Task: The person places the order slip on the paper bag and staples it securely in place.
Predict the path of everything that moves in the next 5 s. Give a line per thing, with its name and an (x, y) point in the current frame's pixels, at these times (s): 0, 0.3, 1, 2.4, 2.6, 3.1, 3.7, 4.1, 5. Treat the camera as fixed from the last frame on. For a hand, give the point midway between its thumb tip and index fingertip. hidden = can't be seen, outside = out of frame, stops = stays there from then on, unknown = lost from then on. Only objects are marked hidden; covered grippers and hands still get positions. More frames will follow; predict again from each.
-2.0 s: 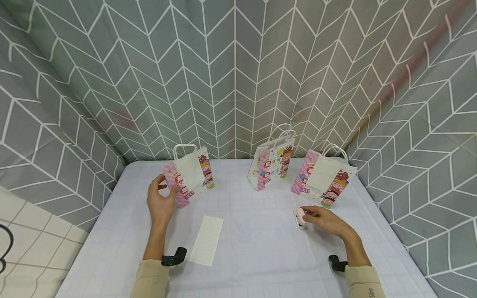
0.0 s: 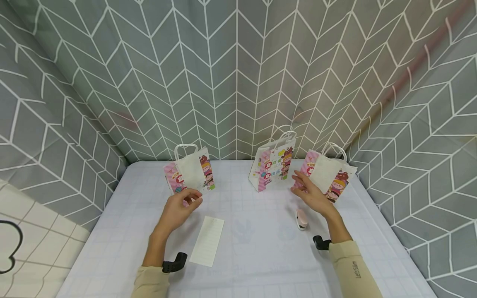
pink cartoon paper bag: (273, 166) (273, 166) (273, 166) (268, 171) (268, 172) (266, 173) (262, 176) (258, 179) (251, 184)
white order slip: (207, 241) (207, 241) (207, 241) (209, 245) (209, 244) (210, 242) (211, 240) (214, 236) (223, 226)
left hand: (199, 200) (204, 212) (204, 225) (204, 227) (204, 226) (207, 224) (209, 220) (212, 216) (221, 209)
right hand: (293, 180) (290, 178) (287, 174) (286, 171) (286, 173) (283, 175) (280, 178) (276, 181) (271, 185)

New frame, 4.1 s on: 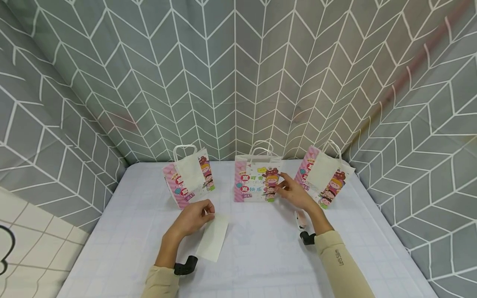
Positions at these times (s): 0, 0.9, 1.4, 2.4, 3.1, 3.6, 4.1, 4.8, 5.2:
pink cartoon paper bag: (257, 180) (251, 184) (246, 188) (239, 192) (240, 193) (240, 195) (240, 196) (242, 199) (243, 199)
white order slip: (213, 238) (222, 227) (231, 213) (238, 200) (240, 193) stops
left hand: (211, 218) (221, 210) (227, 203) (232, 193) (232, 184) (232, 182) (229, 180) (233, 181) (234, 181)
right hand: (276, 182) (270, 186) (266, 188) (263, 192) (260, 192) (260, 193) (259, 193) (260, 198) (261, 194)

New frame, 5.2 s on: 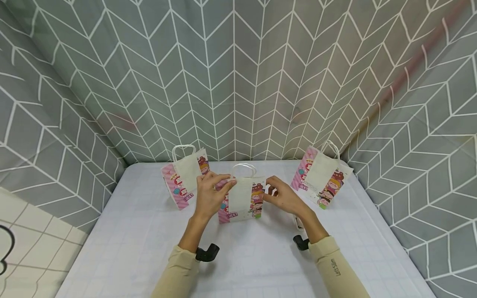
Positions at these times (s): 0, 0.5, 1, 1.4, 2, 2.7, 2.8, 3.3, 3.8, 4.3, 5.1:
right hand: (260, 194) (255, 183) (254, 183) (254, 183) (254, 183) (273, 188) (275, 191) (296, 214) (297, 219) (296, 221) (293, 220)

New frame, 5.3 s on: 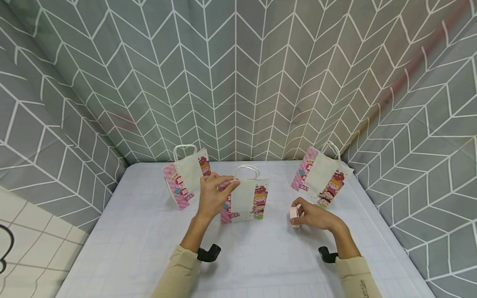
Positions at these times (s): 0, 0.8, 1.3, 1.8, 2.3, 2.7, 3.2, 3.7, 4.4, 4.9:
small pink stapler: (294, 214) (277, 175) (274, 166) (266, 163) (257, 166) (251, 169) (247, 173) (244, 175) stops
right hand: (291, 216) (274, 177) (271, 168) (263, 165) (254, 167) (247, 172) (243, 176) (241, 178) (239, 180) (238, 181)

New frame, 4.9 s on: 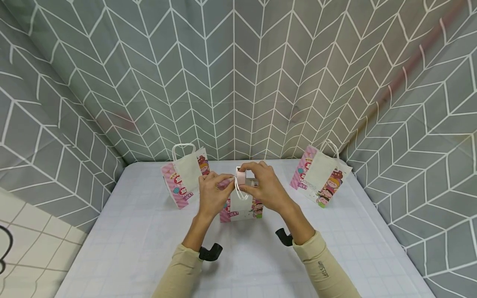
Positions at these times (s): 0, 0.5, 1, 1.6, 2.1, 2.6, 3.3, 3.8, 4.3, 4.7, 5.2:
small pink stapler: (241, 176) (241, 176) (243, 176) (244, 175) (244, 176) (244, 176) (244, 176) (246, 176) (245, 175) (245, 175) (252, 166)
right hand: (237, 180) (238, 179) (238, 179) (239, 178) (240, 179) (240, 179) (240, 180) (241, 178) (240, 179) (241, 178) (248, 168)

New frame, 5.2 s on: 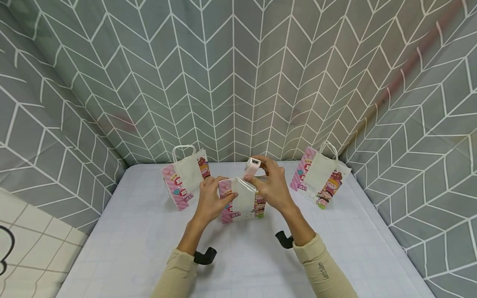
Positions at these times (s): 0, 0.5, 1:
pink cartoon paper bag: (243, 199) (241, 192) (236, 185)
white order slip: (244, 195) (241, 188) (237, 179)
small pink stapler: (252, 167) (276, 162) (278, 177)
left hand: (232, 190) (225, 192) (220, 187)
right hand: (247, 169) (272, 163) (275, 179)

